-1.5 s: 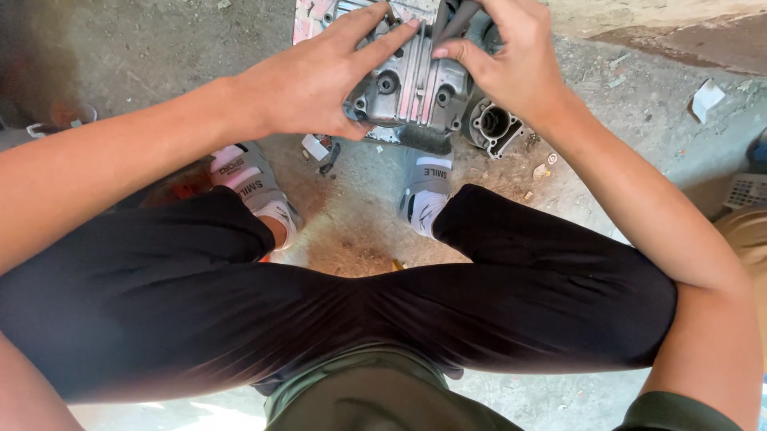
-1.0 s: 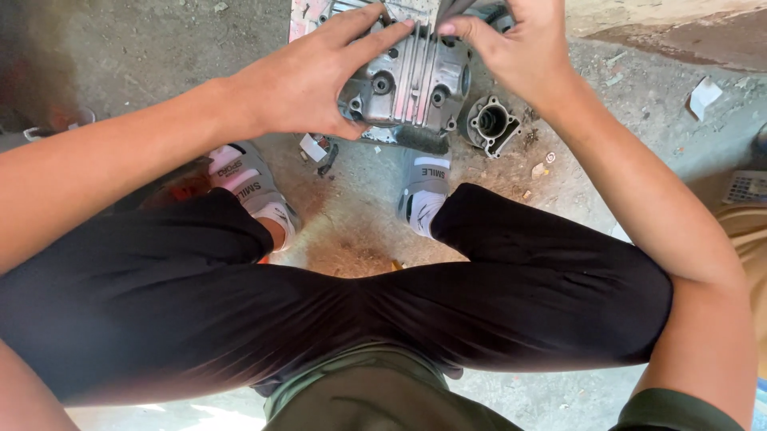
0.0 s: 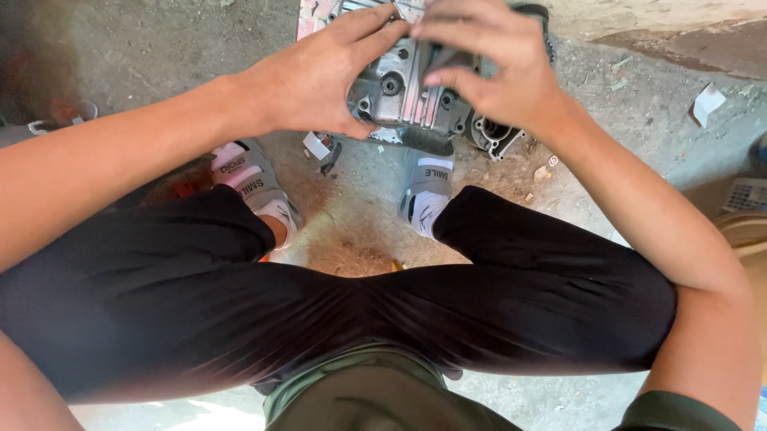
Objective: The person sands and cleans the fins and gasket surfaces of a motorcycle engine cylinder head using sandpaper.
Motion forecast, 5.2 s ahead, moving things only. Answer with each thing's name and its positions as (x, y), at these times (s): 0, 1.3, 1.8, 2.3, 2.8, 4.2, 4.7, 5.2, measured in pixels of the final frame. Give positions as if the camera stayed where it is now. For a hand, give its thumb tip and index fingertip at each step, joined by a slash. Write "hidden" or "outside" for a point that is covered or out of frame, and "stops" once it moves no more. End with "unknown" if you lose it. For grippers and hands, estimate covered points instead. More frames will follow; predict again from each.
folded dark gray sandpaper: (443, 57) (420, 82) (417, 96) (452, 42) (438, 52) (439, 64) (423, 113) (447, 56)
left hand: (370, 131)/(405, 20) (362, 132)/(401, 17) (363, 131)/(404, 17) (365, 130)/(404, 15) (363, 131)/(405, 14) (365, 133)/(422, 25) stops
right hand: (427, 75)/(421, 30) (420, 99)/(407, 65) (412, 115)/(399, 83) (451, 46)/(447, 17) (448, 54)/(438, 38) (444, 67)/(442, 53) (425, 109)/(423, 92) (453, 56)/(452, 45)

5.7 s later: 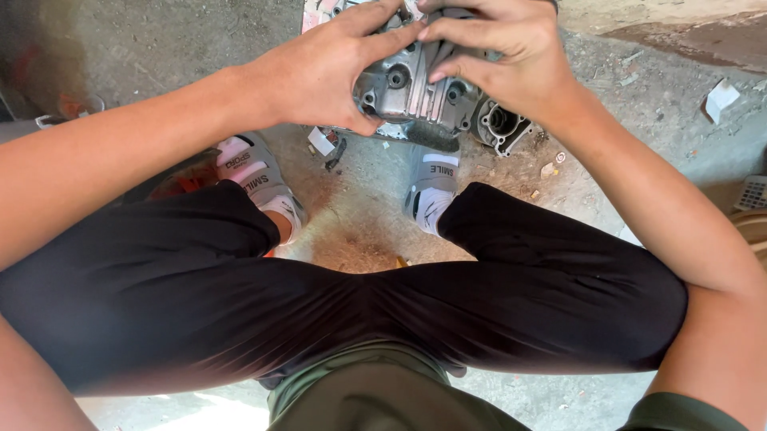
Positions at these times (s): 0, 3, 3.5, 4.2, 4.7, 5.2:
folded dark gray sandpaper: (443, 53) hidden (441, 25) (438, 34) (458, 36) (478, 37)
left hand: (372, 129)/(425, 21) (376, 126)/(416, 8) (373, 127)/(414, 10) (374, 127)/(413, 8) (373, 127)/(417, 6) (375, 130)/(421, 6)

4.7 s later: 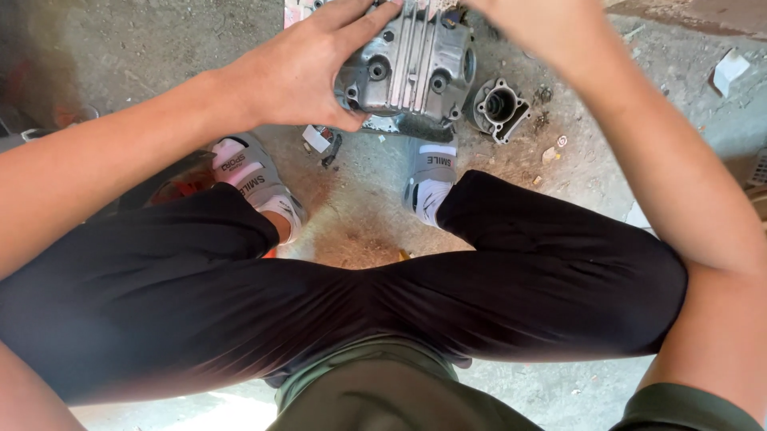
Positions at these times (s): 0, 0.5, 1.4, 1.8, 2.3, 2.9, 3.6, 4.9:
finned metal engine cylinder head: (407, 61) (407, 61) (407, 61) (409, 62) (412, 62) (412, 62) (425, 46) (427, 47)
folded dark gray sandpaper: (442, 20) (463, 21) (489, 20) (502, 22) (493, 77) (491, 83) (517, 50) (516, 43)
left hand: (362, 121)/outside (364, 124)/outside (367, 124)/outside (366, 121)/outside (378, 72)/outside (378, 79)/outside (382, 70)/(375, 6) (388, 80)/(386, 27)
right hand: (439, 28)/(438, 7) (446, 43)/(447, 3) (481, 37)/outside (489, 45)/(491, 32) (477, 64)/(477, 59) (476, 65)/(474, 59) (506, 34)/(510, 7) (506, 30)/(507, 1)

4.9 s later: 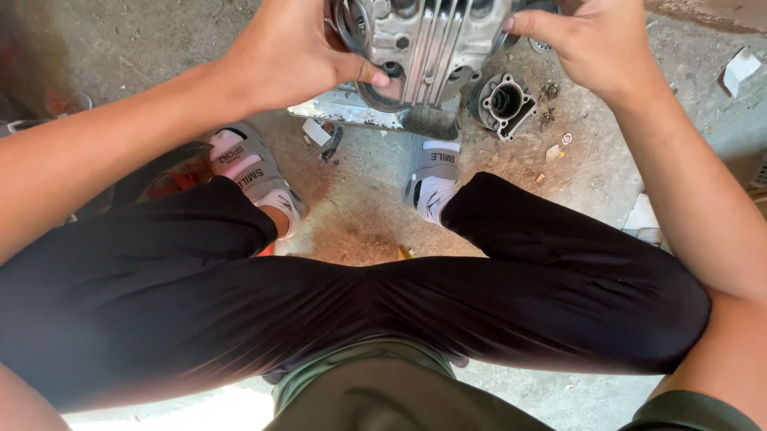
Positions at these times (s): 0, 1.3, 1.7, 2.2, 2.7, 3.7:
finned metal engine cylinder head: (425, 40) (453, 43) (443, 52) (432, 64) (417, 57) (414, 64)
folded dark gray sandpaper: (518, 36) (527, 52) (531, 29) (521, 43) (505, 39) (502, 56)
left hand: (385, 74)/(383, 18) (411, 56)/(397, 36) (398, 69)/(410, 6) (382, 89)/(403, 7) (359, 83)/(371, 16) (345, 76)/outside
right hand: (507, 23)/outside (530, 30)/(524, 15) (520, 48)/(518, 33) (510, 69)/(506, 44) (491, 69)/(494, 43) (480, 88)/(485, 72)

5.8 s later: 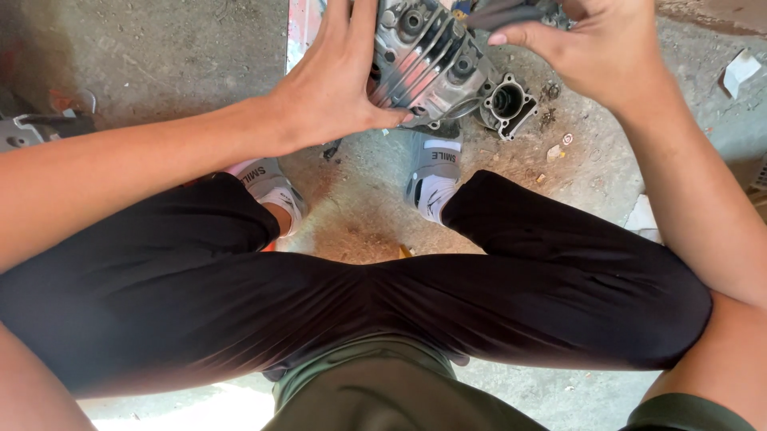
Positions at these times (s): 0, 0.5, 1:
folded dark gray sandpaper: (503, 16) (491, 26) (480, 36)
right hand: (499, 36)/(501, 8) (497, 35)/(497, 20) (500, 31)/(489, 29)

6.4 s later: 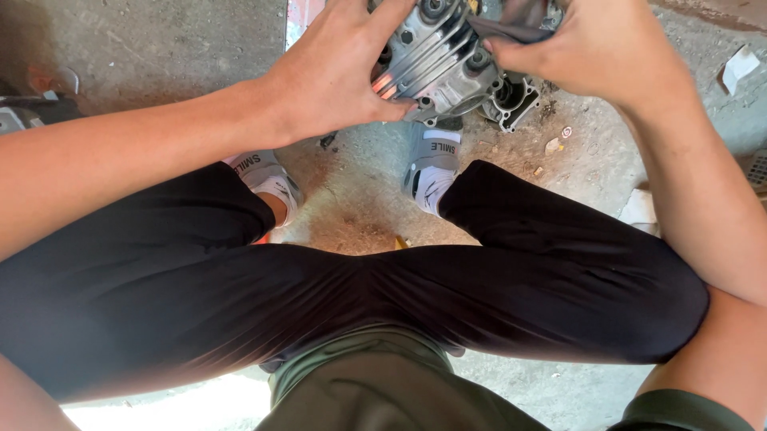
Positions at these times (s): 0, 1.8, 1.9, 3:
folded dark gray sandpaper: (506, 26) (483, 25) (490, 20) hidden
right hand: (495, 48)/(514, 25) (508, 19)/(491, 15) (520, 14)/(501, 12) unknown

